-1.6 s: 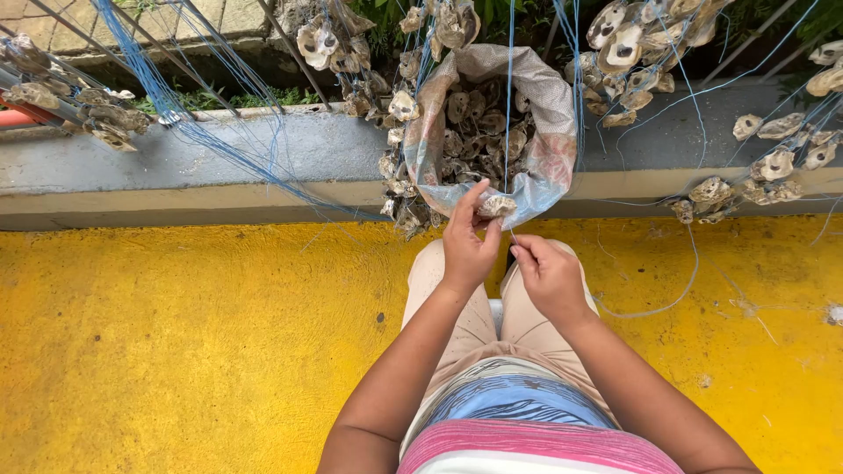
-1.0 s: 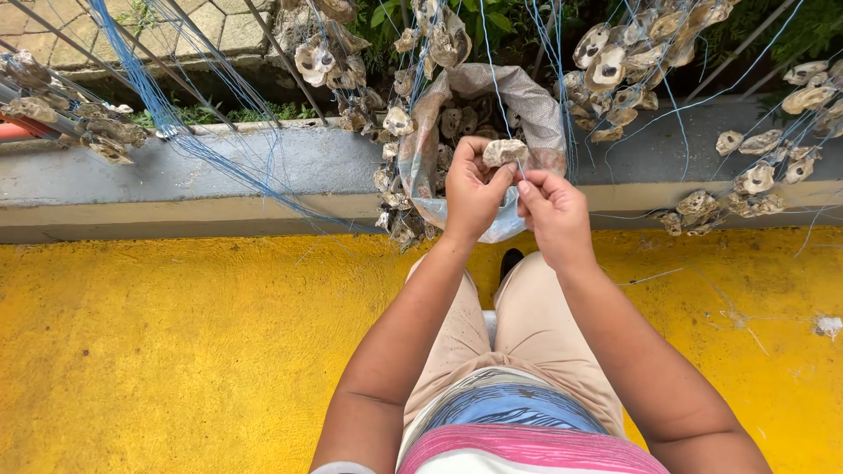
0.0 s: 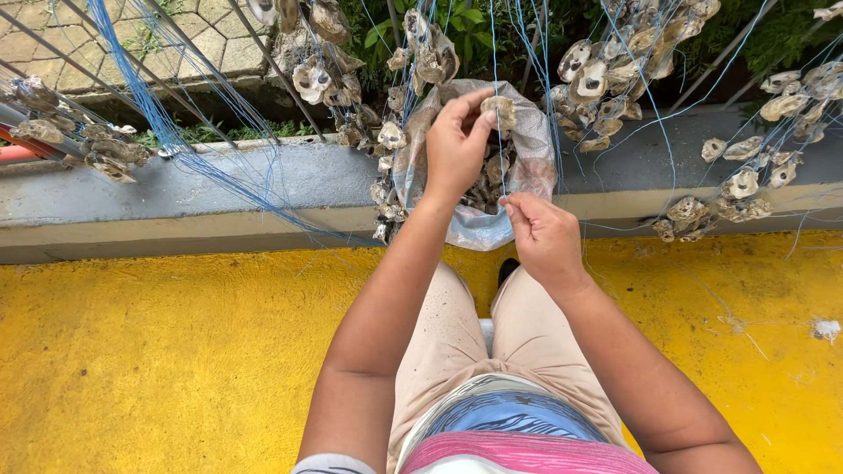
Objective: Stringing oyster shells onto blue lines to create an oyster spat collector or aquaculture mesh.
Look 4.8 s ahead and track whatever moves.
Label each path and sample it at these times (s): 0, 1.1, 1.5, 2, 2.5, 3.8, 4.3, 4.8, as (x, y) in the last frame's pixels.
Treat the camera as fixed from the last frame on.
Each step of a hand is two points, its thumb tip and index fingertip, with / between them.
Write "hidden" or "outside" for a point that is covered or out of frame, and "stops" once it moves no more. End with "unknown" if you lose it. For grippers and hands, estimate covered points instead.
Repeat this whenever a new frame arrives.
pale oyster shell: (498, 112) (483, 44) (476, 44) (502, 58) (500, 55) (500, 54) (490, 54) (491, 53)
blue line: (503, 195) (503, 178) (512, 61) (495, 0) outside (501, 196) (518, 240) (503, 175)
left hand: (493, 116)/(491, 93) (486, 48)/(473, 14) (471, 31)/(475, 36) (494, 37)/(502, 46) (492, 31)/(501, 7) (494, 31)/(504, 15) (486, 36)/(495, 25) (486, 35)/(494, 30)
right hand: (509, 205)/(506, 199) (510, 188)/(509, 186) (536, 68)/(524, 65) outside outside (517, 245)/(509, 235) (539, 305)/(508, 296) (541, 172)/(511, 131)

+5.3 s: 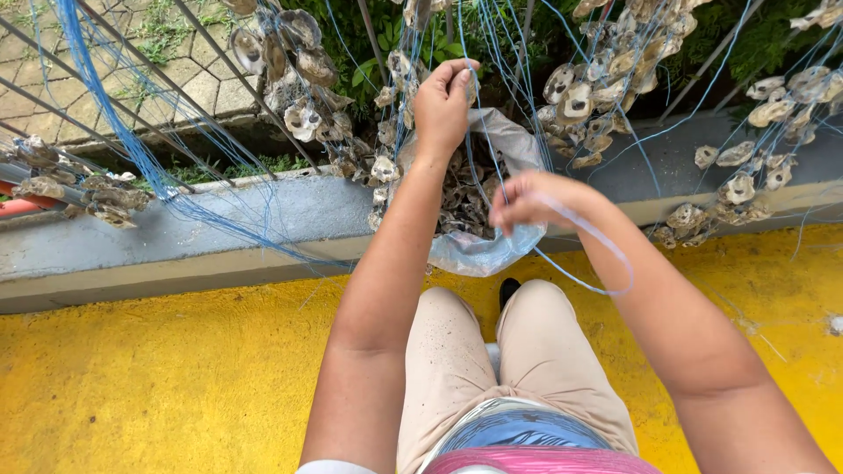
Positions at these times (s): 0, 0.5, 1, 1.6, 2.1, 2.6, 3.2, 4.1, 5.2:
pale oyster shell: (468, 86) (474, 89) (483, 78) (480, 95) (477, 89) (448, 103) (465, 85) stops
blue line: (504, 200) (571, 123) (494, 77) (497, 111) (496, 111) (494, 138) (510, 263) (570, 248) (547, 257)
left hand: (468, 73)/(475, 66) (468, 74)/(475, 70) (489, 74)/(483, 46) (487, 82)/(486, 74) (484, 78)/(478, 80) (461, 95)/(455, 99) (401, 269)/(391, 261) (465, 246)/(474, 244) (446, 181)/(440, 168)
right hand: (496, 220)/(497, 221) (600, 136)/(589, 115) (501, 94)/(494, 102) (510, 103)/(506, 128) (503, 115)/(502, 137) (511, 149)/(497, 152) (512, 277)/(503, 279) (554, 253)/(540, 246) (534, 266)/(524, 265)

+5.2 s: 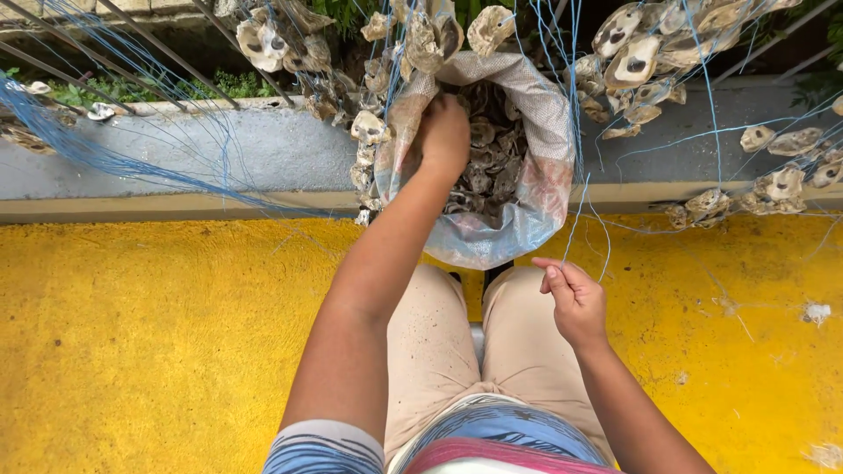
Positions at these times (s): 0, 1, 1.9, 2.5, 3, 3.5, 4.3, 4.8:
small oyster shell: hidden hidden hidden hidden hidden hidden (477, 181) (425, 203)
blue line: (565, 258) (548, 249) (574, 271) (568, 237) (570, 237) (570, 249) (494, 185) (514, 231)
left hand: (452, 134)/(446, 116) (492, 164)/(495, 161) (449, 164)/(458, 145) (472, 181)/(471, 182) (458, 193)/(457, 187) (468, 175)/(466, 176) (479, 190)/(480, 172) (423, 198)/(446, 177)
right hand: (549, 268)/(536, 261) (537, 266)/(529, 257) (491, 270)/(475, 241) (504, 247)/(496, 243) (502, 244)/(492, 236) (497, 244)/(487, 226) (492, 192)/(491, 189) (538, 243)/(536, 234)

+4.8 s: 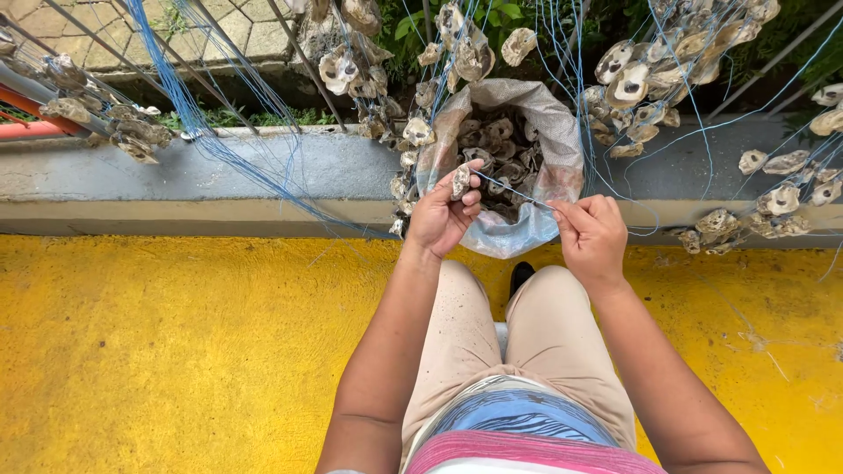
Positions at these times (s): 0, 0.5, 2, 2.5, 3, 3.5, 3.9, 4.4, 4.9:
small oyster shell: (460, 182) (459, 183) (486, 226) (487, 217) (488, 223) (507, 200) (509, 187) (521, 192) (521, 180)
blue line: (533, 200) (536, 206) (627, 192) (674, 206) (497, 192) (512, 252) (514, 254) (553, 137) (528, 133)
left hand: (458, 177)/(477, 161) (457, 179)/(476, 164) (492, 224)/(496, 210) (483, 219)/(493, 208) (488, 218)/(494, 206) (507, 202)/(503, 180) (507, 184)/(510, 169) (517, 189)/(523, 169) (520, 175)/(529, 172)
right hand: (554, 210)/(552, 202) (553, 217)/(553, 210) (618, 206)/(607, 214) (645, 227)/(701, 189) (509, 274)/(508, 251) (518, 264)/(516, 259) (520, 272)/(518, 265) (570, 130)/(570, 126) (535, 125)/(532, 125)

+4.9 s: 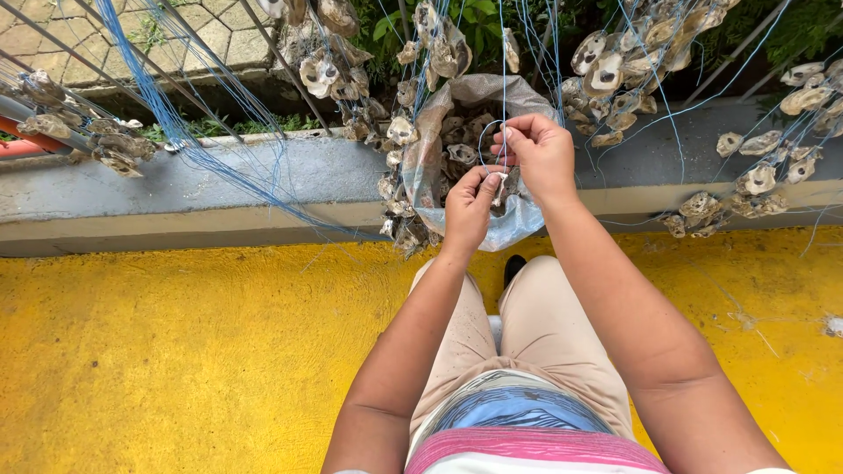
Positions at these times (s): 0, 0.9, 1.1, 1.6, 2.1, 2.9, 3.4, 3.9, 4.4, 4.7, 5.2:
small oyster shell: (498, 180) (485, 172) (488, 173) (476, 160) (494, 177) (497, 185) (501, 188) (489, 195) (497, 199) (504, 201) (493, 196)
blue line: (502, 134) (494, 137) (497, 138) (496, 262) (513, 201) (505, 221) (510, 239) (505, 228) (523, 204) (523, 212) (515, 225)
left hand: (496, 175)/(506, 172) (486, 171)/(487, 160) (489, 172)/(487, 163) (470, 154)/(473, 144) (490, 165)/(495, 155) (497, 173)/(508, 165) (502, 174)/(515, 171) (489, 185)/(500, 185) (496, 175)/(509, 187) (504, 177)/(521, 178) (509, 189)/(514, 192)
right hand: (508, 126)/(505, 126) (494, 165)/(485, 147) (496, 163)/(491, 162) (493, 320)/(497, 315) (535, 202)/(530, 191) (520, 237)/(512, 232) (512, 263)/(507, 252) (519, 247)/(515, 247) (535, 217)/(532, 236) (536, 224)/(533, 242) (514, 248)/(512, 260)

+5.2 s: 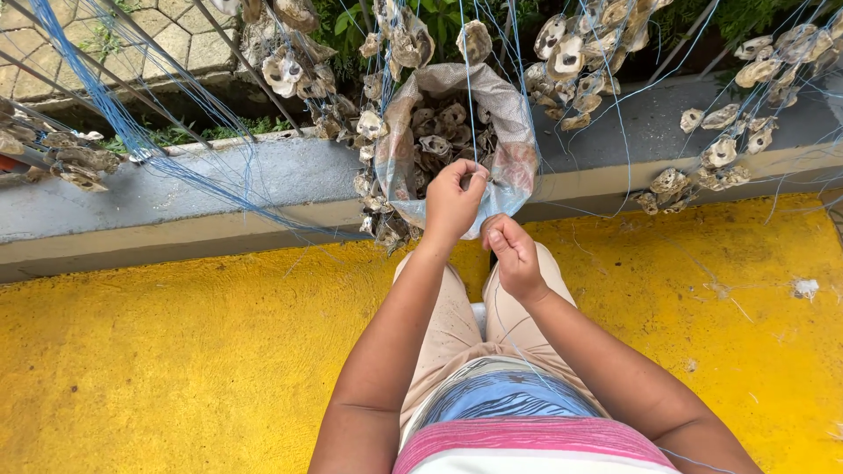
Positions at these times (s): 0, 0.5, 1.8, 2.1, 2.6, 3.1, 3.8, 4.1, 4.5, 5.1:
white oyster shell with hole: hidden hidden hidden hidden hidden (464, 154) (467, 180) (441, 178) (451, 184) (478, 218)
blue line: (490, 208) (531, 246) (567, 140) (547, 129) (556, 144) (538, 132) (472, 188) (497, 203) (486, 208) (513, 209)
left hand: (483, 173)/(487, 176) (443, 160)/(448, 123) (457, 159)/(454, 153) (458, 205)/(444, 220) (445, 187)/(443, 189) (462, 155)/(466, 153) (465, 182)/(472, 174) (438, 177)/(446, 161) (450, 185)/(459, 168) (481, 216)/(483, 202)
right hand: (491, 231)/(490, 244) (539, 261)/(540, 258) (567, 156)/(564, 142) (531, 160)/(527, 148) (543, 164)/(540, 152) (542, 144)/(538, 138) (468, 193)/(469, 183) (506, 212)/(500, 215) (495, 217)/(492, 218) (522, 171)/(509, 174)

